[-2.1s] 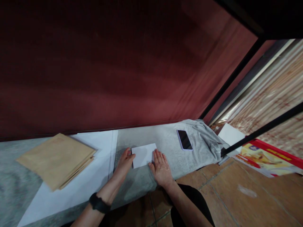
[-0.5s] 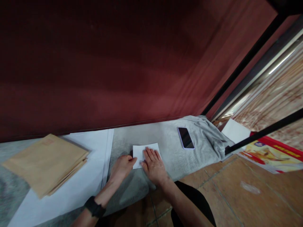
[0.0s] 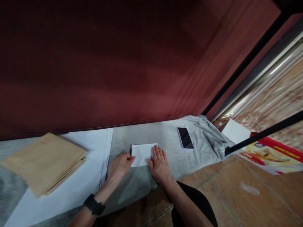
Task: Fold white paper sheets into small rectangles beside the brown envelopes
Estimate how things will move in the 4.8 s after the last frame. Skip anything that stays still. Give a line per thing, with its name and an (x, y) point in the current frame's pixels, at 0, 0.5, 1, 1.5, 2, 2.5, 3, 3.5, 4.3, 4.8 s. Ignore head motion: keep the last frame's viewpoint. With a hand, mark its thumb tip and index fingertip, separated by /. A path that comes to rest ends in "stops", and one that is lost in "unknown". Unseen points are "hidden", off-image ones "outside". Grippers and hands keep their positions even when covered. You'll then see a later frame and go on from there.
left hand: (134, 158)/(131, 165) (147, 162)/(145, 151) (140, 161)/(137, 148) (140, 164)/(139, 150) (138, 166)/(135, 151) (136, 167)/(140, 158) (133, 163)/(139, 159) (135, 151)/(130, 143) (139, 158)/(140, 150) (142, 163)/(138, 149)
right hand: (149, 161)/(153, 148) (151, 160)/(153, 149) (155, 158)/(157, 148) (148, 157)/(150, 146) (153, 157)/(155, 146) (159, 155)/(156, 147) (162, 155)/(156, 148) (158, 149)/(156, 153) (158, 153)/(159, 149) (149, 158)/(152, 147)

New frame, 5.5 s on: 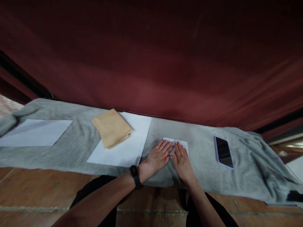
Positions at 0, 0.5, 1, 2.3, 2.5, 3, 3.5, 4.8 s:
left hand: (169, 157)/(173, 147) (169, 156)/(171, 145) (168, 155)/(166, 142) (168, 152)/(167, 140) (169, 152)/(167, 139) (164, 143)/(166, 137) (166, 139)/(165, 141) (165, 141)/(167, 131)
right hand: (174, 155)/(176, 145) (173, 154)/(178, 144) (178, 154)/(185, 145) (179, 151)/(185, 143) (180, 153)/(188, 145) (168, 156)/(174, 145) (164, 159)/(172, 145) (188, 151)/(188, 144)

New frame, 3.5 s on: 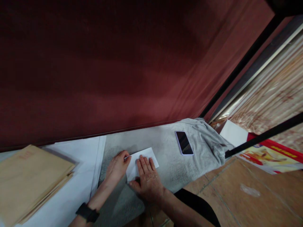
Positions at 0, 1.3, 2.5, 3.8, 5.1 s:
left hand: (129, 157)/(129, 160) (128, 160)/(129, 146) (139, 171)/(141, 158) (144, 184)/(144, 166) (131, 172)/(135, 164)
right hand: (130, 183)/(137, 161) (155, 159)/(155, 151) (141, 167)/(144, 153) (149, 166)/(153, 152) (148, 170)/(148, 156)

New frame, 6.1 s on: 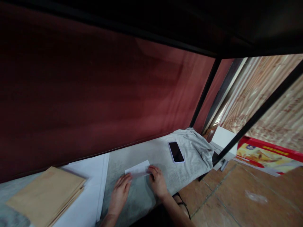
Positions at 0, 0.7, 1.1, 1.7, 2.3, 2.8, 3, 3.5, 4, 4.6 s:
folded white paper: (138, 169) (140, 173) (138, 175) (137, 175) (137, 173) (139, 172) (139, 173) (136, 173) (139, 175) (139, 174)
left hand: (128, 181)/(132, 177) (128, 174)/(127, 168) (127, 179)/(130, 171) (127, 182)/(131, 176) (142, 179)/(143, 171) (138, 182)/(135, 171) (138, 182)/(135, 171) (144, 178)/(145, 167) (134, 187)/(130, 175) (127, 197)/(134, 188)
right hand: (151, 176)/(147, 170) (151, 163)/(148, 163) (149, 172)/(146, 165) (145, 178)/(144, 168) (150, 181)/(147, 172) (147, 178)/(145, 170) (148, 175)/(145, 167) (152, 181)/(147, 174) (150, 173)/(147, 166) (154, 172)/(148, 166)

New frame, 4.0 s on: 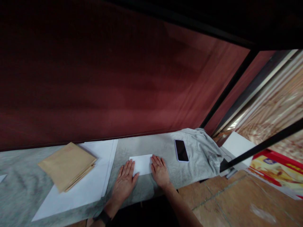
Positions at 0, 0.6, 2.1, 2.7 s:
folded white paper: (142, 165) (141, 168) (140, 161) (141, 156)
left hand: (137, 175)/(134, 163) (129, 181)/(136, 175) (131, 171)/(134, 161) (139, 170)/(137, 160)
right hand: (153, 165)/(151, 158) (157, 165)/(152, 158) (154, 160)/(153, 157) (146, 166)/(148, 156)

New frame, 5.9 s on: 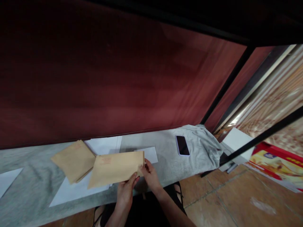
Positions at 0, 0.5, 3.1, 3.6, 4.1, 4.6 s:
brown envelope: (117, 168) (129, 168) (145, 180) (145, 180) (140, 174) (125, 171)
left hand: (137, 174)/(132, 169) (141, 177)/(138, 174) (139, 189)/(146, 167) (140, 197)/(148, 169) (136, 183)/(144, 164) (124, 180)/(125, 159)
right hand: (142, 166)/(141, 160) (145, 168)/(142, 169) unknown

